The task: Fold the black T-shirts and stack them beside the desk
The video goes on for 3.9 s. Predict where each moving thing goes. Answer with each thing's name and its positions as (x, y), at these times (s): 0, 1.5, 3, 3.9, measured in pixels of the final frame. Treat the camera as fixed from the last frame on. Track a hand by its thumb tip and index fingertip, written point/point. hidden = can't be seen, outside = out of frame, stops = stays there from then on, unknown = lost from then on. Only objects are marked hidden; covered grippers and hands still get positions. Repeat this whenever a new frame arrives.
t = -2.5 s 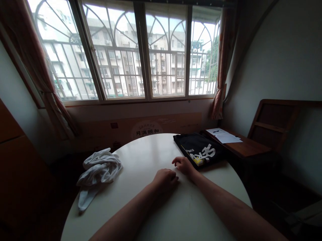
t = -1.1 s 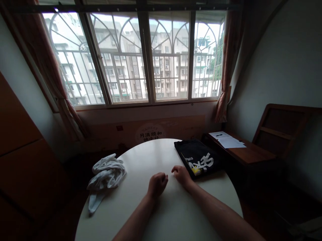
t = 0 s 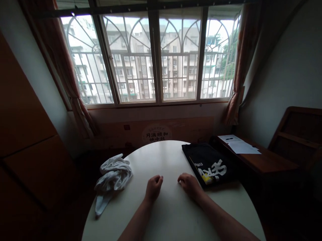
white T-shirt: (114, 177) (114, 177) (165, 204) (166, 201)
left hand: (162, 176)/(157, 184) (155, 171)/(154, 173) (144, 198)/(144, 194) (151, 196)/(155, 185)
right hand: (182, 181)/(178, 183) (183, 180)/(179, 183) (187, 175)/(181, 170) unknown

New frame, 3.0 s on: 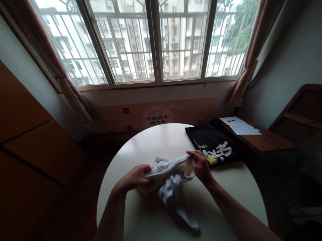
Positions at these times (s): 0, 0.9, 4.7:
white T-shirt: (171, 183) (171, 181) (164, 183)
left hand: (150, 179)/(149, 176) (157, 177)/(160, 168) (121, 148)/(118, 145)

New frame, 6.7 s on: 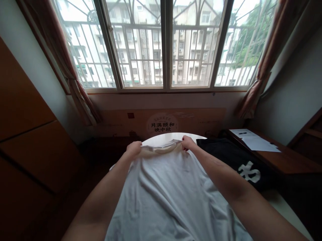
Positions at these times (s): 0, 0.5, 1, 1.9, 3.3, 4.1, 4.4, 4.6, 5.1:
white T-shirt: (166, 190) (167, 186) (169, 186) (159, 188) stops
left hand: (140, 149)/(142, 149) (153, 147)/(154, 146) (152, 146)/(150, 143) (199, 171)/(195, 161) (186, 161)/(187, 154) (176, 154)/(179, 156) (176, 158)/(175, 152) (186, 163)/(185, 157) unknown
right hand: (182, 144)/(182, 142) (180, 146)/(177, 143) (177, 151)/(172, 145) (216, 176)/(210, 170) (198, 161)/(197, 153) (198, 159)/(199, 153) (192, 163)/(191, 156) (192, 164)/(192, 154) (195, 159)/(195, 155)

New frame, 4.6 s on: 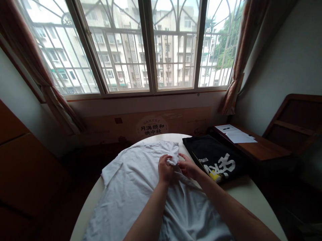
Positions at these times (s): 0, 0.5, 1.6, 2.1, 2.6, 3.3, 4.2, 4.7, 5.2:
white T-shirt: (147, 190) (147, 190) (149, 186) (150, 188) (150, 189) (149, 186) (151, 186) (146, 191) (154, 198)
right hand: (176, 163)/(177, 155) (179, 158)/(180, 155) (196, 139)/(191, 134) (203, 138)/(198, 127) (208, 139)/(205, 132) (178, 150)/(171, 148) (207, 142)/(204, 139) (187, 152)/(185, 142) (174, 189)/(168, 180)

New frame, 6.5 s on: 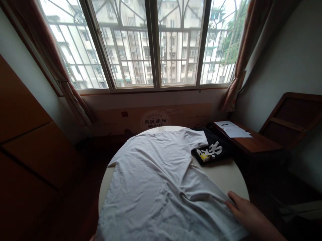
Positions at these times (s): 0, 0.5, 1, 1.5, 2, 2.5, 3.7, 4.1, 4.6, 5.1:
white T-shirt: (158, 184) (159, 188) (157, 186) (154, 177) (154, 173) (157, 175) (157, 169) (157, 169) (163, 165) (161, 162)
right hand: (227, 202)/(229, 207) (244, 233)/(231, 219) (214, 213)/(206, 199) (163, 180)/(159, 168) (168, 143)/(171, 138) (162, 149)/(164, 141) (165, 136)/(166, 132) (167, 134)/(169, 131) (199, 128)/(201, 126) (200, 136)/(204, 129)

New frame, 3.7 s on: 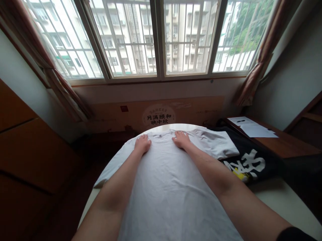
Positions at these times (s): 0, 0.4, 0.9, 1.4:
white T-shirt: (164, 182) (164, 181) (172, 179) (169, 172)
left hand: (150, 140)/(147, 135) (147, 137)/(142, 134) (167, 139)/(164, 133) (200, 143)/(197, 136)
right hand: (173, 137)/(175, 132) (175, 134)/(177, 130) (221, 127)/(222, 124) (222, 137)/(226, 129)

